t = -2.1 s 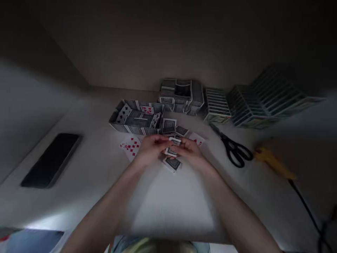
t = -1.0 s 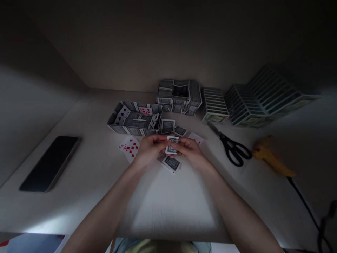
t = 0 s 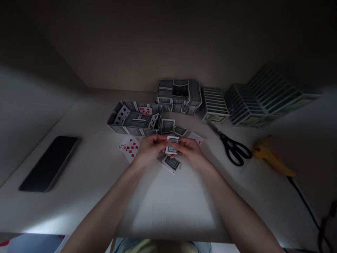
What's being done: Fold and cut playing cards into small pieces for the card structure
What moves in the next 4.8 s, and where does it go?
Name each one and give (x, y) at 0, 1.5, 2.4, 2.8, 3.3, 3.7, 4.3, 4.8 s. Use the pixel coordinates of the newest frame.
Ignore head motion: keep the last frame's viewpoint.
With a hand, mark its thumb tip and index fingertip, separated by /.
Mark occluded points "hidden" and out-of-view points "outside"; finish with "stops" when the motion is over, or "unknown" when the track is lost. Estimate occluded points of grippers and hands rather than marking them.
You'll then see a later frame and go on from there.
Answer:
right hand: (172, 145)/(170, 144) (170, 150)/(168, 148) (179, 138)/(178, 141) (179, 138)/(181, 144) (180, 137)/(177, 143) (179, 138)/(177, 147) (177, 139)/(170, 151) (177, 140)/(170, 155)

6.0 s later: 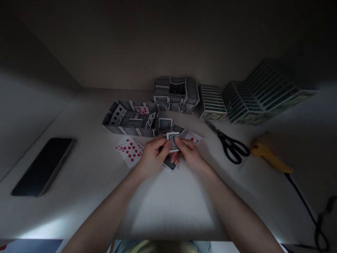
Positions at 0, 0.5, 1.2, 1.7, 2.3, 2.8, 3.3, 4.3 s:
folded gray-backed playing card: (173, 141) (171, 140) (171, 139) (173, 137) (171, 143) (171, 147) (172, 149) (170, 139)
left hand: (172, 143)/(170, 154) (170, 142)/(167, 154) (170, 143)/(167, 153) (170, 141)/(171, 140) (163, 139)/(169, 134) (170, 140)/(170, 148) (169, 140)/(168, 150) (164, 138)/(164, 143)
right hand: (177, 139)/(173, 155) (176, 139)/(173, 156) (175, 140)/(176, 157) (175, 138)/(176, 153) (176, 137)/(175, 145) (175, 138)/(173, 147) (174, 139)/(176, 153) (173, 140)/(175, 145)

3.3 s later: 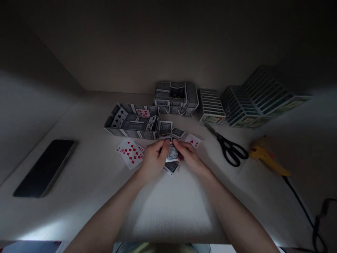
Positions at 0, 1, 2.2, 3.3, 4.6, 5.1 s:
folded gray-backed playing card: (172, 152) (170, 142) (174, 149) (173, 150) (172, 148) (170, 150)
left hand: (169, 143)/(169, 152) (165, 141)/(165, 145) (168, 143)/(165, 150) (170, 142)/(173, 150) (170, 146)/(166, 152) (170, 141)/(170, 148)
right hand: (174, 142)/(176, 155) (173, 142)/(175, 148) (175, 141)/(179, 148) (178, 140)/(178, 147) (175, 141)/(178, 147) (173, 142)/(173, 148)

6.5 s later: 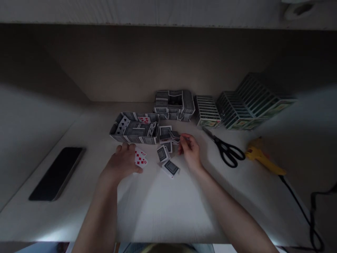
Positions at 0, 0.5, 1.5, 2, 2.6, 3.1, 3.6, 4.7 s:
folded gray-backed playing card: (175, 136) (175, 137) hidden hidden hidden (175, 145) stops
red diamonds playing card: (139, 158) (142, 157) (164, 145) (166, 143) (165, 140) (173, 137) (173, 142) (172, 145)
left hand: (140, 169)/(136, 151) (142, 169)/(144, 147) (161, 151)/(169, 139) (162, 148)/(172, 136) (163, 145)/(170, 134) (172, 150)/(171, 135) (172, 146)/(171, 141) (171, 144)/(171, 143)
right hand: (181, 138)/(181, 136) (181, 138)/(180, 139) (177, 142)/(174, 141) (175, 143)/(174, 139) (177, 143)/(175, 137) (176, 144)/(174, 137) (175, 143)/(176, 141) (176, 142)/(174, 145)

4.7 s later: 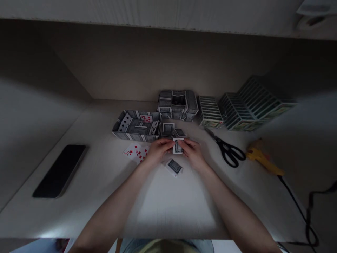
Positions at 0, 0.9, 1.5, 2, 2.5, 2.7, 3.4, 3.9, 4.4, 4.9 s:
red diamonds playing card: (177, 144) (177, 145) (177, 146) (177, 145) (175, 142) (175, 143) (175, 142) (176, 142) (177, 144) (169, 144)
left hand: (175, 144)/(174, 143) (175, 144)/(174, 145) (175, 145)/(174, 144) (175, 145)/(174, 144) (173, 144)/(171, 143) (173, 144)/(171, 144) (174, 143)/(172, 144) (173, 144)/(172, 144) (175, 145)/(172, 147) (174, 155)/(180, 151)
right hand: (180, 142)/(177, 144) (179, 143)/(178, 147) (179, 143)/(177, 145) (179, 143)/(178, 147) (176, 146)/(176, 149) (175, 147)/(175, 149) (176, 147)/(174, 148) (175, 147)/(174, 148) (177, 144)/(176, 149) (180, 142)/(177, 139)

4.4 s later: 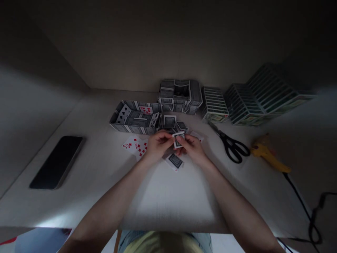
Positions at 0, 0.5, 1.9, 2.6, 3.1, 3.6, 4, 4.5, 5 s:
red diamonds playing card: (178, 138) (170, 137) (176, 139) (176, 139) (176, 139) (176, 138) (178, 137) (179, 140) (179, 141)
left hand: (176, 139)/(173, 140) (175, 150)/(181, 145) (175, 139)/(173, 139) (176, 139)/(172, 140) (174, 139)/(172, 138) (174, 139)/(172, 138) (180, 147)/(177, 131) (183, 155)/(181, 133) (183, 153)/(182, 135)
right hand: (178, 138)/(177, 143) (182, 136)/(179, 132) (179, 138)/(176, 137) (179, 137)/(175, 138) (179, 138)/(175, 138) (177, 141)/(174, 138) (180, 141)/(177, 137) (181, 143)/(177, 139) (179, 144)/(173, 140)

